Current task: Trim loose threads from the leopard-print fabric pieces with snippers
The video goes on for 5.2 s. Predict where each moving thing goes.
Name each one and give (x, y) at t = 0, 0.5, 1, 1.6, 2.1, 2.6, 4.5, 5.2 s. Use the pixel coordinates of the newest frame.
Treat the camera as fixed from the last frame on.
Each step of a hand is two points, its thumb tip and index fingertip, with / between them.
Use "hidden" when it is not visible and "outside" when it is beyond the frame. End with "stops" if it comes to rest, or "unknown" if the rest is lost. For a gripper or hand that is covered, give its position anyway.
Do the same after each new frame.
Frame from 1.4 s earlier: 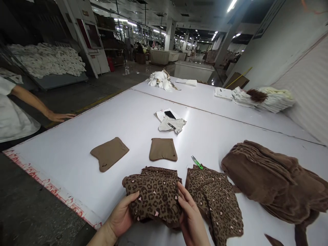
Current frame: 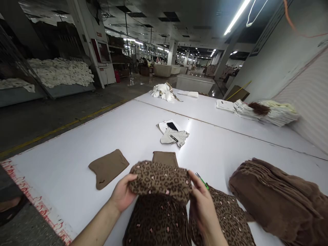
green thread snippers: (204, 182) (204, 182) (204, 182) (204, 182) (204, 182) (204, 182) outside outside
leopard-print fabric piece: (160, 180) (163, 170) (164, 171) (163, 172) (162, 170) (152, 167) (159, 155) (159, 155)
leopard-print fabric piece: (228, 219) (228, 219) (228, 219) (228, 219) (228, 219) (228, 219) (212, 217) (156, 216)
left hand: (137, 177)/(142, 165) (153, 171)/(151, 169) (152, 165)/(150, 163) (155, 162)/(154, 157) (155, 161)/(151, 156) (151, 159)/(149, 156) (204, 200)/(201, 198) (148, 216)/(149, 208)
right hand: (189, 188)/(189, 173) (181, 173)/(178, 167) (179, 174)/(178, 170) (177, 176)/(176, 171) (176, 177)/(172, 166) (162, 171)/(158, 163) outside outside

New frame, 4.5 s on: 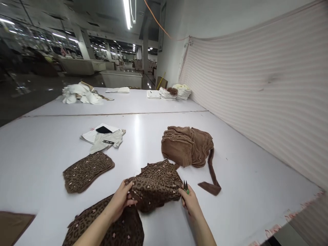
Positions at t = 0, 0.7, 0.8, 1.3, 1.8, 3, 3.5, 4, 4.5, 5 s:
green thread snippers: (186, 189) (141, 237) outside (136, 236) (129, 225) (120, 230) outside outside outside outside
leopard-print fabric piece: (154, 187) (104, 236) (103, 237) (103, 237) (103, 237) (97, 240) stops
left hand: (135, 183)/(134, 183) outside/(76, 244) outside outside unknown
right hand: (179, 187)/(181, 188) (133, 244)/(134, 241) outside unknown

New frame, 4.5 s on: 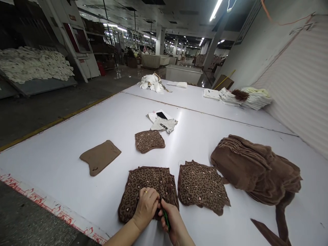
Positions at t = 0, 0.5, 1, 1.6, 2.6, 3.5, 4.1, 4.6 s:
green thread snippers: (165, 216) (163, 210) (170, 194) (175, 159) (176, 189) (174, 158) (182, 144) hidden
leopard-print fabric piece: (148, 190) (148, 190) (148, 188) (150, 164) (152, 179) (157, 173) (155, 156) (154, 181)
left hand: (156, 198)/(158, 201) (156, 199)/(159, 202) (157, 195)/(158, 194) (129, 166)/(135, 161) (137, 190)/(141, 188) (159, 185)/(151, 172) (135, 152)/(141, 149) (126, 193)/(137, 186)
right hand: (162, 198)/(158, 207) (162, 199)/(159, 210) (164, 194)/(167, 195) (168, 162)/(170, 162) (169, 191)/(172, 190) (168, 161)/(169, 159) (176, 146)/(178, 143) unknown

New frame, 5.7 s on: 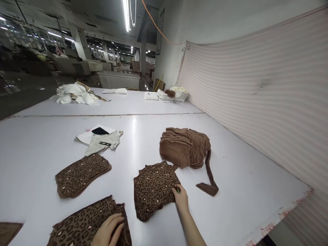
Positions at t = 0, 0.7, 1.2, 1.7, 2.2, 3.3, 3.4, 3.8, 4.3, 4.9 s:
green thread snippers: (177, 189) (178, 193) (172, 192) (170, 189) (167, 202) (167, 205) (167, 205) (172, 195) (175, 196) (130, 203)
leopard-print fabric piece: (155, 191) (155, 186) (155, 185) (154, 181) (155, 185) (155, 186) (155, 186) (155, 185) (155, 205) (68, 231)
right hand: (174, 188)/(174, 187) (174, 192)/(173, 191) (171, 191)/(167, 190) (169, 186)/(166, 186) (168, 197)/(166, 205) (167, 198)/(168, 208) (167, 200)/(168, 210) (167, 193)/(170, 197) (166, 191)/(167, 185) (116, 207)/(121, 197)

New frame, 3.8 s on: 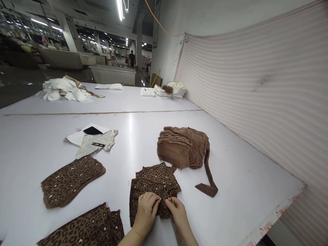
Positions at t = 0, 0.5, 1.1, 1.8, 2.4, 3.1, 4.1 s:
green thread snippers: (172, 202) (174, 205) (125, 218) (177, 186) (180, 186) (178, 193) (176, 181)
leopard-print fabric piece: (153, 193) (155, 215) outside hidden hidden hidden hidden
leopard-print fabric piece: hidden (155, 187) (155, 187) (155, 191) (156, 184) (154, 185) (153, 180)
left hand: (158, 199)/(161, 201) (135, 213)/(141, 219) outside/(34, 242) outside/(100, 236) (164, 203)/(166, 190) (136, 196)/(142, 194) (136, 189)/(140, 188)
right hand: (166, 200)/(169, 203) (165, 201)/(166, 191) (108, 225)/(115, 210) (174, 185)/(174, 183) (176, 185)/(175, 185) (173, 194)/(173, 191) (172, 182)/(172, 180)

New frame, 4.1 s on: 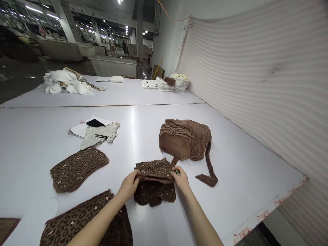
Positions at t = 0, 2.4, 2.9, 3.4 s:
leopard-print fabric piece: (154, 170) (152, 156) stops
stack of brown fabric pieces: (176, 139) (176, 139) (182, 141) (168, 149)

